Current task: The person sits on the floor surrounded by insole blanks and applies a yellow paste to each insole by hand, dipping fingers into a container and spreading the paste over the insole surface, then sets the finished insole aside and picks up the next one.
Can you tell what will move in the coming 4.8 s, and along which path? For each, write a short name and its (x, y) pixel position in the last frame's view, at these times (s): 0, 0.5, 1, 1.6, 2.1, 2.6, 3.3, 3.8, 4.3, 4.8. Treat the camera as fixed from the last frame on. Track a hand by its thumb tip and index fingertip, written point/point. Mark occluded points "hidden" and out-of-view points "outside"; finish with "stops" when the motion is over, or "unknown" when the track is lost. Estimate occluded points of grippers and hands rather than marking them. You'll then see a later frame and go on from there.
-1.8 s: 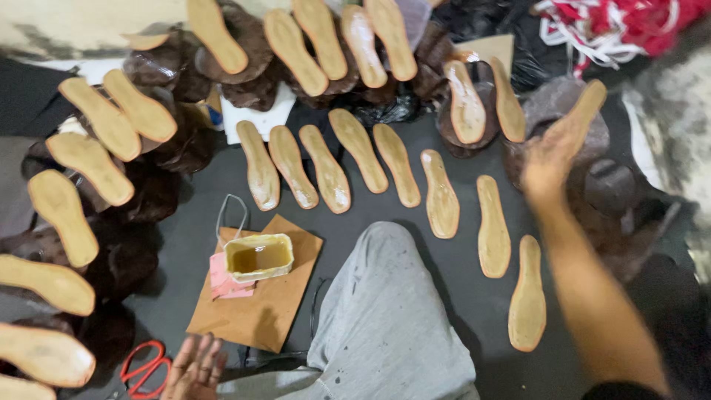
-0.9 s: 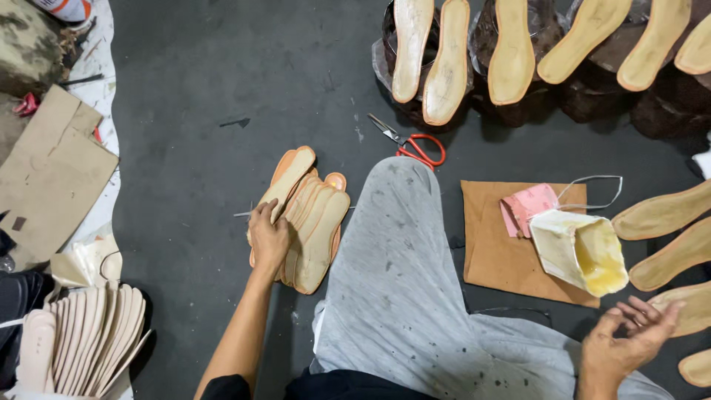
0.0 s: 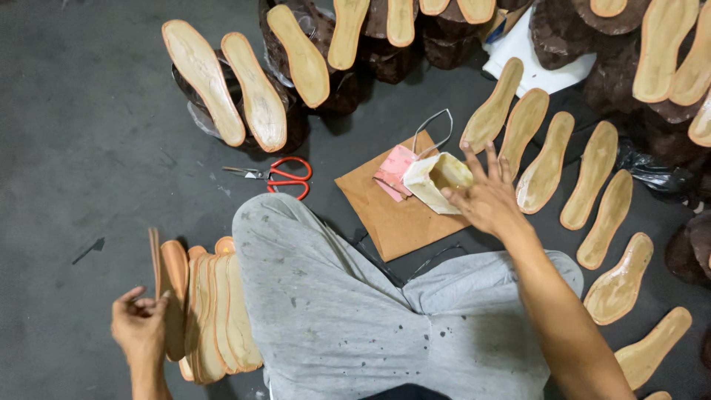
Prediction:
tan insole with orange rim: (156, 278) (294, 253) (421, 244) (432, 249) (418, 253) (401, 224) (410, 298) (400, 286) (389, 280) (359, 268)
left hand: (169, 284)/(142, 278) (253, 255)/(284, 209) (378, 212)/(429, 186) (379, 213)/(446, 197) (401, 224)/(436, 201) (345, 210)/(389, 184) (386, 248)/(427, 221) (346, 221)/(415, 207) (367, 224)/(408, 206) (326, 229)/(368, 210)
right hand: (444, 195)/(462, 196) (477, 207)/(481, 208) (459, 325)/(405, 253) (429, 320)/(397, 253) (407, 359)/(377, 316) (426, 275)/(471, 194) (455, 230)/(422, 186) (440, 236)/(392, 225) (451, 266)/(393, 260) (448, 188)/(452, 182)

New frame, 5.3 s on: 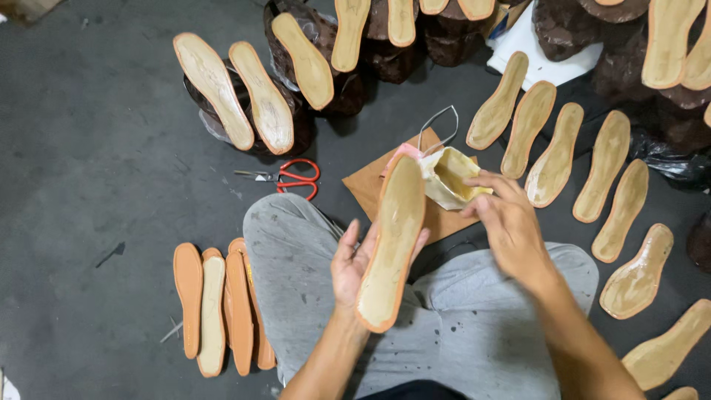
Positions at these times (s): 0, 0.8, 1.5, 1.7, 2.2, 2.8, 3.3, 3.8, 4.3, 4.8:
tan insole with orange rim: (392, 242) (420, 218) (398, 224) (381, 227) (288, 207) (388, 256) (400, 270) (402, 260) (387, 237) (387, 241)
left hand: (353, 223)/(398, 202) (359, 202)/(430, 181) (384, 218)/(404, 186) (363, 219)/(396, 182) (236, 259)/(294, 199) (358, 250)/(391, 198) (370, 271)/(412, 209) (353, 240)/(409, 210) (326, 209)/(391, 173) (329, 208)/(385, 178)
right hand: (480, 200)/(465, 214) (448, 248)/(396, 246) (451, 277)/(397, 295) (470, 201)/(463, 176) (467, 180)/(473, 174) (485, 210)/(465, 185) (471, 203)/(441, 162) (457, 219)/(408, 201) (419, 255)/(372, 261) (406, 284)/(373, 271)

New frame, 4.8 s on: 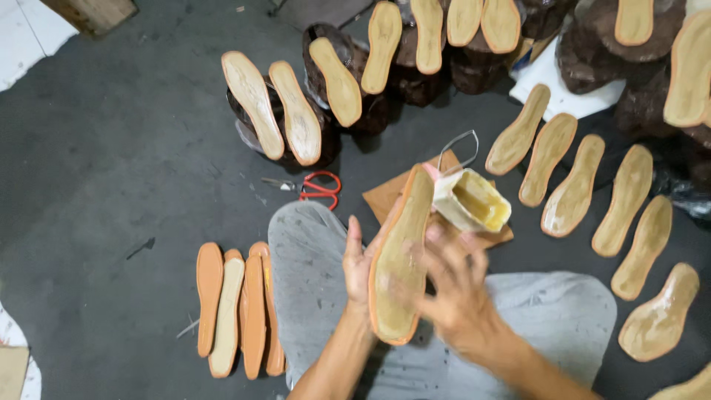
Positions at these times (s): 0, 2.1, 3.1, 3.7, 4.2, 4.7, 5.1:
tan insole with orange rim: (402, 256) outside hidden hidden hidden hidden hidden
tan insole with orange rim: (252, 316) hidden (257, 289) (369, 265) (394, 260) (431, 250) (442, 257)
left hand: (349, 218)/(405, 194) (274, 192)/(249, 173) (234, 275)/(267, 242) (351, 257)/(379, 240) (370, 255)/(386, 217) (386, 227)/(432, 201) (388, 221)/(450, 204)
right hand: (418, 298)/(388, 280) (557, 262)/(596, 236) (479, 241)/(494, 195) (485, 211)/(490, 207) (555, 227)/(529, 215) (432, 326)/(419, 249) (444, 310)/(425, 243)

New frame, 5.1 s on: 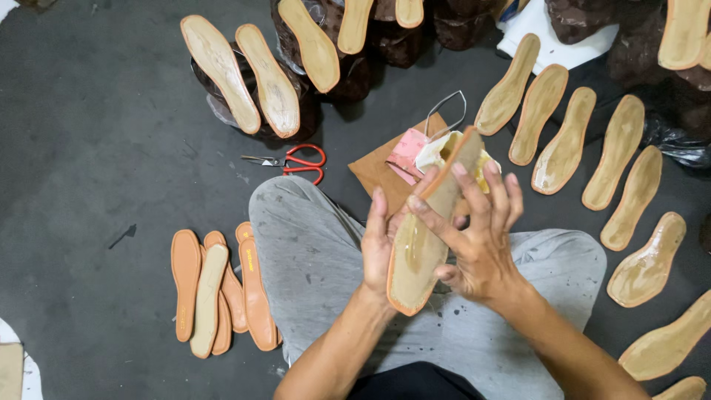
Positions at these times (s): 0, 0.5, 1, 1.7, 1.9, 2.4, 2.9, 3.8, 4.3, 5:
tan insole with orange rim: (431, 222) (425, 217) (406, 224) (402, 266) (411, 271) (410, 268) (390, 250) (399, 224) (405, 208) (412, 209)
left hand: (373, 189)/(437, 167) (390, 201)/(428, 166) (369, 184)/(424, 186) (362, 205)/(407, 183) (370, 216)/(413, 186) (358, 208)/(420, 184) (337, 186)/(403, 163) (360, 209)/(402, 187) (347, 200)/(408, 169) (382, 210)/(410, 172)
right hand: (434, 276)/(412, 209) (418, 302)/(387, 260) (443, 249)/(469, 165) (459, 206)/(428, 162) (454, 210)/(421, 164) (446, 209)/(402, 192) (444, 249)/(391, 254) (501, 201)/(470, 200) (422, 305)/(403, 240) (409, 317)/(387, 265)

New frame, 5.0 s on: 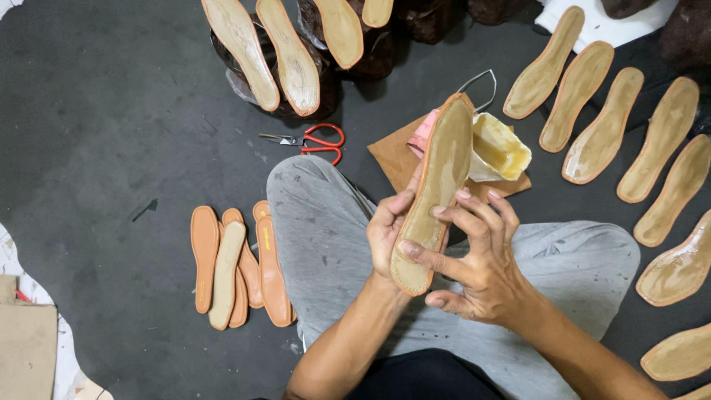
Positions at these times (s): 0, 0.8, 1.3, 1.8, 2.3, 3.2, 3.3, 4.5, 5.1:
tan insole with orange rim: (434, 194) (443, 211) (381, 198) (370, 220) (421, 239) (429, 246) (426, 241) (399, 217) (496, 234)
left hand: (402, 194)/(434, 155) (423, 201)/(461, 181) (355, 185)/(368, 141) (344, 203)/(385, 176) (395, 226)/(428, 173) (396, 227)/(440, 176) (385, 209)/(435, 173) (379, 192)/(402, 143) (445, 220)/(476, 180)
right hand: (427, 305)/(405, 251) (424, 322)/(403, 285) (433, 270)/(485, 166) (481, 166)/(495, 161) (496, 206)/(475, 171) (488, 200)/(443, 179) (480, 204)/(433, 189) (417, 268)/(399, 263) (503, 247)/(530, 197)

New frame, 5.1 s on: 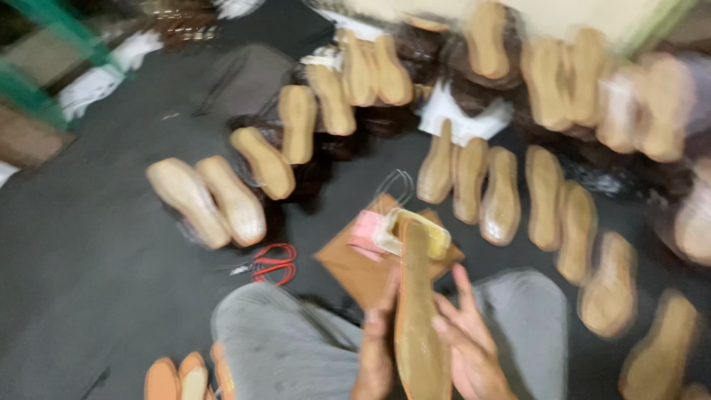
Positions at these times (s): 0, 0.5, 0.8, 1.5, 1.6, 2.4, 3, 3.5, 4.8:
tan insole with orange rim: (420, 317) outside outside outside outside hidden hidden hidden hidden
tan insole with orange rim: (162, 380) hidden hidden hidden hidden outside (118, 380) (166, 331) (359, 305)
left hand: (376, 315)/(399, 269) (361, 292)/(371, 266) (377, 289)/(388, 264) (265, 284)/(260, 260) (219, 305)/(209, 281) outside (181, 385)/(169, 374) (195, 376)/(247, 311) (323, 284)/(377, 254)
right hand: (440, 323)/(453, 270) outside outside outside (655, 310)/outside (462, 251)/(463, 231) (464, 252)/(464, 228) (407, 252)/(409, 231) (390, 359)/(369, 299)

